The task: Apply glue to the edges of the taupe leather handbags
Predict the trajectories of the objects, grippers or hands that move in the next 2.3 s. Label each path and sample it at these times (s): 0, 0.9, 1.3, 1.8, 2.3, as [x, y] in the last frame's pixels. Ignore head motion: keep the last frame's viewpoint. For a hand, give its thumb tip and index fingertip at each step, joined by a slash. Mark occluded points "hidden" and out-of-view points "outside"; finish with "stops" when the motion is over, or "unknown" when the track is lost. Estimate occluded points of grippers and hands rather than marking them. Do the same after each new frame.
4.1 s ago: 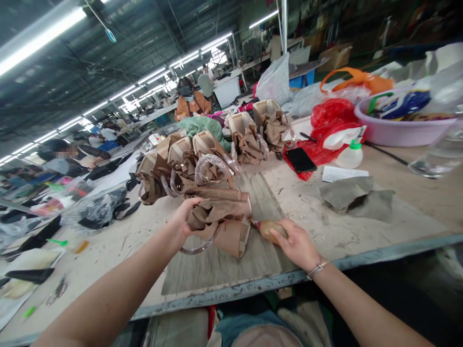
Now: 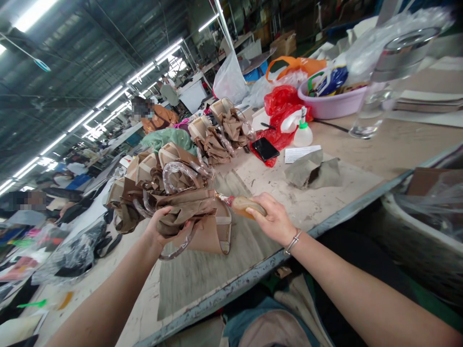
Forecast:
amber glue squeeze bottle: [246, 207] [247, 209] [246, 208] [247, 218] [251, 222]
right hand: [249, 209]/[247, 205] [248, 210]/[248, 208] [248, 208]/[249, 205] [247, 214]/[248, 214] [250, 214]/[253, 216]

